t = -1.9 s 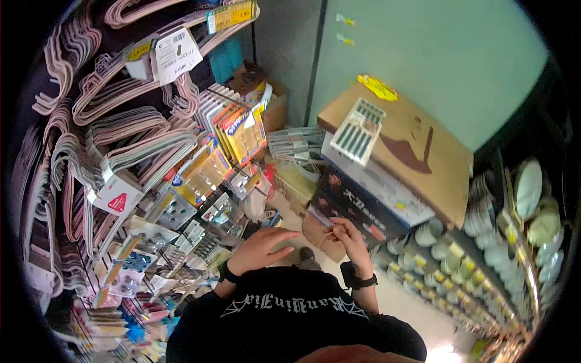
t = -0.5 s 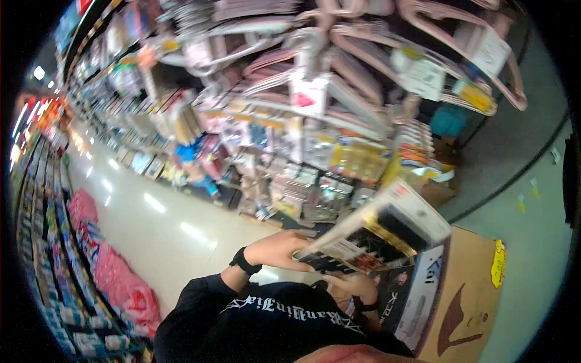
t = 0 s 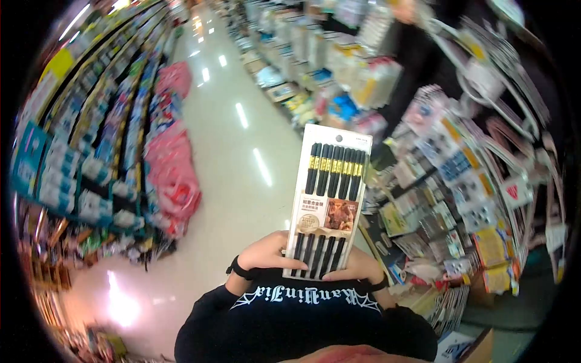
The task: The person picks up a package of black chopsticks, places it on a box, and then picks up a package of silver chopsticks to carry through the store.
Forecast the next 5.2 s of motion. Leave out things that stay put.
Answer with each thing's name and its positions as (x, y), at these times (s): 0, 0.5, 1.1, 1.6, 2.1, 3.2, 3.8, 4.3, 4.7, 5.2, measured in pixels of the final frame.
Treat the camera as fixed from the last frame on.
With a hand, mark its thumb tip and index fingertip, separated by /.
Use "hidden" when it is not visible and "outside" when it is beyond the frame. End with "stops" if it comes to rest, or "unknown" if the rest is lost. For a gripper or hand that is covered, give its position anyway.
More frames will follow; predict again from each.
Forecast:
package of black chopsticks with gold bands: (327, 201) (216, 158) (249, 74) (231, 57) (188, 55) (197, 30) (180, 27) (174, 31) (178, 22) (189, 17)
left hand: (305, 270)/(309, 254) (237, 223)/(237, 207) (256, 117)/(254, 115) (232, 91)/(233, 90) (189, 83)/(192, 80) (199, 44)/(199, 45) (179, 41)/(181, 42) (174, 43)/(175, 44) (180, 33)/(180, 33) (188, 26)/(189, 28)
right hand: (324, 280)/(316, 243) (259, 225)/(244, 213) (276, 128)/(263, 124) (248, 101)/(240, 99) (199, 85)/(196, 84) (207, 46)/(203, 50) (185, 42)/(183, 44) (179, 42)/(177, 45) (185, 32)/(182, 34) (192, 27)/(190, 29)

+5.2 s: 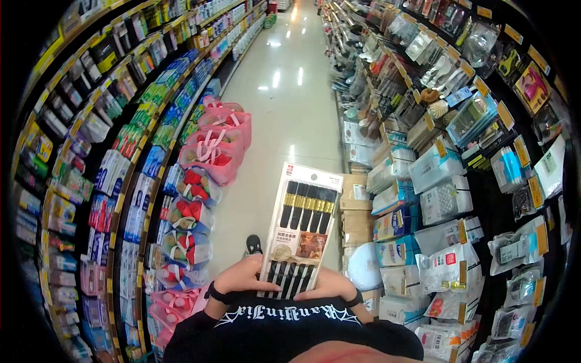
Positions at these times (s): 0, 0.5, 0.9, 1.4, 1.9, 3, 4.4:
package of black chopsticks with gold bands: (303, 231) (286, 139) (254, 114) (260, 70) (294, 59) (299, 32) (331, 14)
left hand: (280, 289)/(281, 272) (249, 179)/(258, 166) (231, 141)/(238, 134) (250, 88)/(252, 87) (281, 70)/(282, 73) (287, 36)/(290, 38) (323, 15)/(324, 17)
right hand: (297, 300)/(286, 272) (262, 193)/(260, 174) (243, 157)/(240, 143) (262, 95)/(255, 91) (291, 75)/(286, 73) (293, 36)/(291, 38) (328, 17)/(330, 18)

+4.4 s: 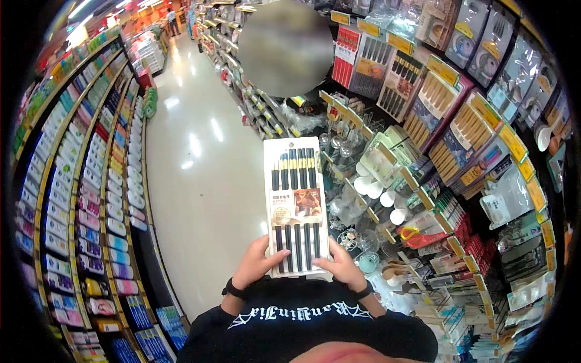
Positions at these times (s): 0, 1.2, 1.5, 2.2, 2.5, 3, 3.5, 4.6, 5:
package of black chopsticks with gold bands: (296, 205) (385, 98) (394, 94) (391, 87) (393, 85) (393, 87) (395, 87) (395, 78) (395, 78)
left hand: (286, 251)/(285, 238) (364, 138)/(364, 122) (367, 128)/(369, 116) (363, 116)/(368, 107) (364, 110)/(370, 102) (361, 111)/(366, 104) (364, 112)/(370, 104) (314, 128)/(312, 121) (262, 133)/(258, 126)
right hand: (311, 261)/(311, 237) (380, 150)/(384, 140) (382, 140)/(389, 134) (377, 128)/(385, 126) (378, 125)/(385, 124) (375, 127)/(381, 124) (380, 127)/(385, 124) (345, 129)/(341, 130) (291, 119)/(287, 121)

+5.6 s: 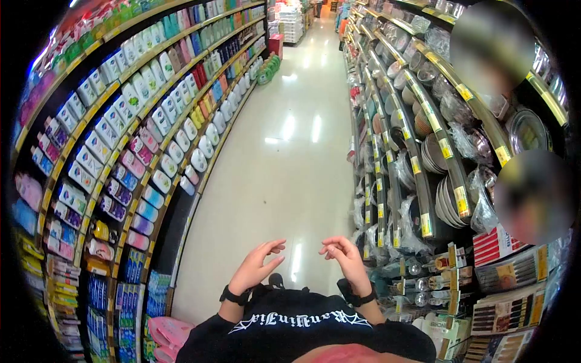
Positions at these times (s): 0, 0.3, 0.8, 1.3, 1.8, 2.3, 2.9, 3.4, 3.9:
package of silver chopsticks with orange label: (510, 273) (510, 273) (510, 273) (510, 273) (512, 284) (514, 273) (510, 279) (486, 326) outside
left hand: (282, 259)/(284, 241) (317, 252)/(323, 237) (420, 281)/(430, 272) (468, 282)/(483, 267) (473, 283)/(486, 279) (471, 278)/(473, 281) (458, 276)/(459, 280) (436, 307)/(436, 311) outside
right hand: (329, 247)/(324, 242) (359, 253)/(356, 247) (444, 299)/(443, 293) (475, 306)/(481, 300) (484, 296)/(484, 292) (470, 300)/(473, 295) (457, 305)/(458, 303) (425, 336)/(428, 336) outside

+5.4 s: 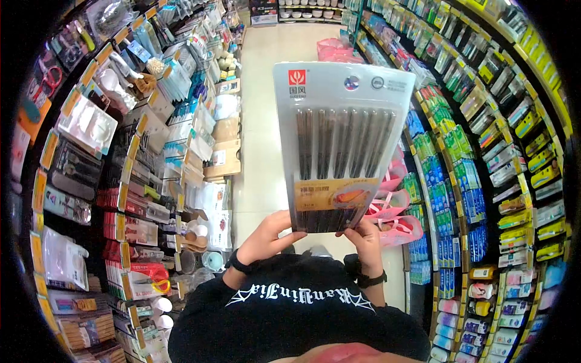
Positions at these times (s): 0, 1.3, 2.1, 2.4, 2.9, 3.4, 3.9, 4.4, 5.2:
package of silver chopsticks with orange label: (336, 159) (321, 42) (282, 21) (286, 12) (303, 10) (298, 9) (276, 2) (264, 2) outside
left hand: (304, 235)/(307, 226) (320, 71)/(321, 69) (278, 36)/(279, 35) (285, 23)/(285, 23) (302, 16)/(302, 16) (296, 13)/(296, 12) (273, 6)/(274, 6) (265, 6)/(264, 6) outside
right hand: (343, 231)/(341, 221) (343, 72)/(339, 69) (297, 37)/(294, 36) (301, 26)/(298, 26) (317, 19)/(314, 20) (310, 16)/(308, 17) (286, 7)/(285, 8) (275, 4)/(274, 6) outside

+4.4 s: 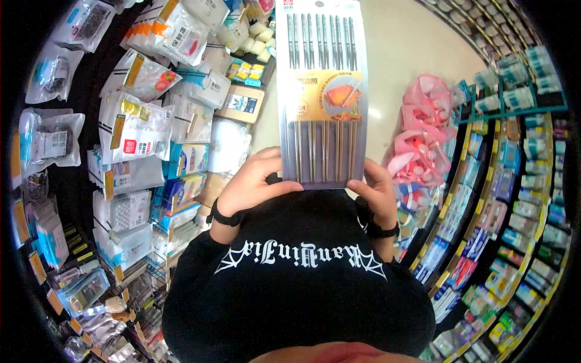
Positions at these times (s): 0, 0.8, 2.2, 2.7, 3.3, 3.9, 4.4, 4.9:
package of silver chopsticks with orange label: (324, 94) (416, 1) outside outside outside outside hidden hidden
left hand: (298, 188)/(299, 169) (407, 41)/(404, 35) outside outside outside outside unknown
right hand: (347, 183)/(344, 161) (435, 55)/(427, 46) outside outside outside outside unknown

